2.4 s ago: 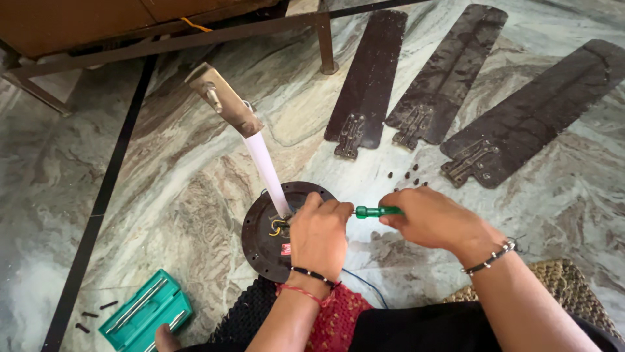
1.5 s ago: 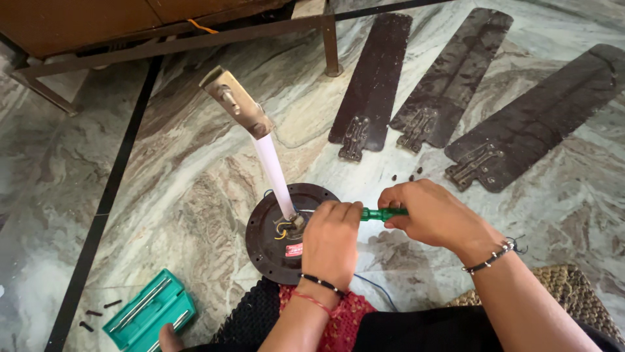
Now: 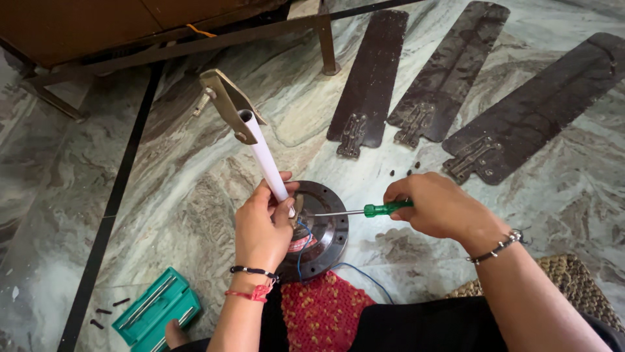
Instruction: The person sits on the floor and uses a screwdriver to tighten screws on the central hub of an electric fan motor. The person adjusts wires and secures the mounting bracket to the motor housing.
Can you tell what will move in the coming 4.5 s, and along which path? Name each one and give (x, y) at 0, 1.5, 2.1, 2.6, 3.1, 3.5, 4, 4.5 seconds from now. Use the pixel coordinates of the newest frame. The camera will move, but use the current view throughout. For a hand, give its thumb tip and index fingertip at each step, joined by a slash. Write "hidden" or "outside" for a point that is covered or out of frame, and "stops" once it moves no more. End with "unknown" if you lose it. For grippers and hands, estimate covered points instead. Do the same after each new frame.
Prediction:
green-handled screwdriver: (367, 210) (358, 214) (355, 225) (355, 225) (359, 220) (352, 223) (360, 222) (357, 222)
left hand: (288, 202)/(289, 175) (286, 198)/(289, 182) (289, 200)/(291, 186) (286, 201)/(290, 188) (287, 201)/(291, 187) (290, 202)/(292, 187) stops
right hand: (393, 219)/(387, 201) (377, 229)/(377, 214) (361, 236)/(374, 228) (363, 236)/(367, 224) (368, 231)/(372, 222) (352, 221)/(368, 234) (353, 232)/(371, 220) (351, 229)/(367, 225)

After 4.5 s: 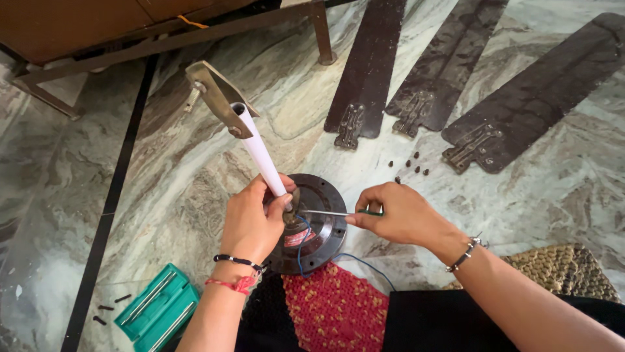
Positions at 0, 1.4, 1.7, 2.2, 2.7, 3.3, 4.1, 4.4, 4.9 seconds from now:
left hand: (287, 198)/(288, 185) (289, 200)/(290, 187) (286, 198)/(286, 182) (325, 222)/(314, 210) (315, 223)/(333, 206) (323, 217)/(336, 212) (335, 217)/(336, 209) (313, 217)/(311, 216) (305, 219)/(283, 199)
right hand: (348, 221)/(364, 217) (349, 222)/(349, 217) (351, 234)/(346, 215) (360, 230)/(345, 208) (359, 226)/(355, 204) (367, 217)/(376, 215) (360, 210)/(372, 216) (362, 212)/(373, 212) (352, 218)/(361, 210)

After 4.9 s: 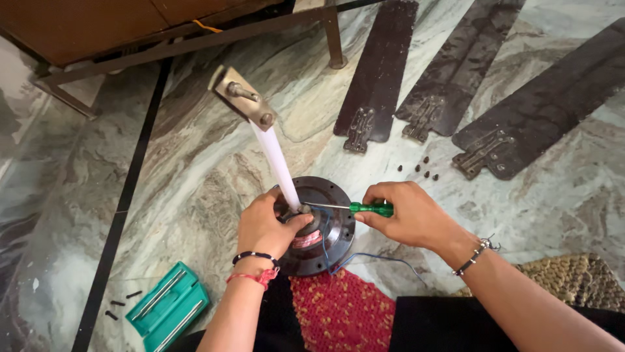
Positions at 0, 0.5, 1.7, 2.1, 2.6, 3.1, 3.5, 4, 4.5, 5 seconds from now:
left hand: (311, 217)/(290, 197) (299, 218)/(294, 185) stops
right hand: (358, 217)/(368, 210) (366, 210)/(378, 209) (372, 212)/(375, 208) (372, 216)/(376, 208) (368, 213)/(372, 213) (366, 220)/(377, 212) (366, 213)/(370, 204) (358, 213)/(368, 206) (355, 202)/(363, 203) (358, 218)/(363, 200)

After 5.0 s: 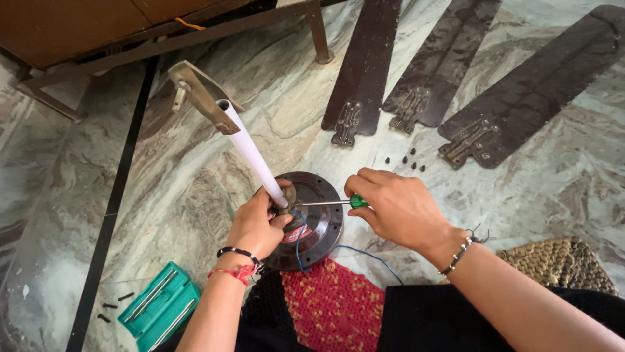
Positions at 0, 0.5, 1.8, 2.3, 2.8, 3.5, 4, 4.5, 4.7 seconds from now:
right hand: (350, 215)/(354, 197) (345, 215)/(356, 207) (355, 217)/(353, 199) (348, 212)/(357, 211) (346, 213)/(354, 210) (348, 219)/(350, 213) (347, 220)/(349, 214) (347, 216)/(348, 210) (347, 216)/(349, 208)

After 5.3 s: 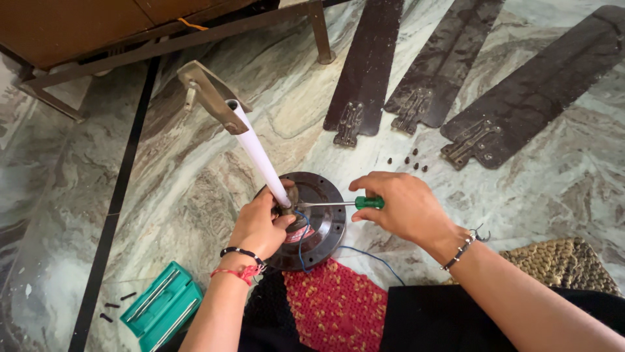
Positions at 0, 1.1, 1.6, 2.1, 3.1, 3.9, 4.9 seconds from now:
green-handled screwdriver: (353, 203) (354, 208) (354, 206) (355, 207) (354, 213) (336, 199) (326, 198)
left hand: (292, 219)/(290, 185) (292, 220)/(288, 183) (292, 220)/(289, 184) (294, 220)/(290, 183) (292, 220)/(289, 183) (294, 214)/(281, 184) (289, 208)/(287, 199)
right hand: (355, 217)/(352, 188) (364, 217)/(365, 202) (355, 219)/(366, 206) (362, 221)/(355, 199) (358, 228)/(354, 208) (312, 204)/(315, 208) (305, 206)/(306, 208)

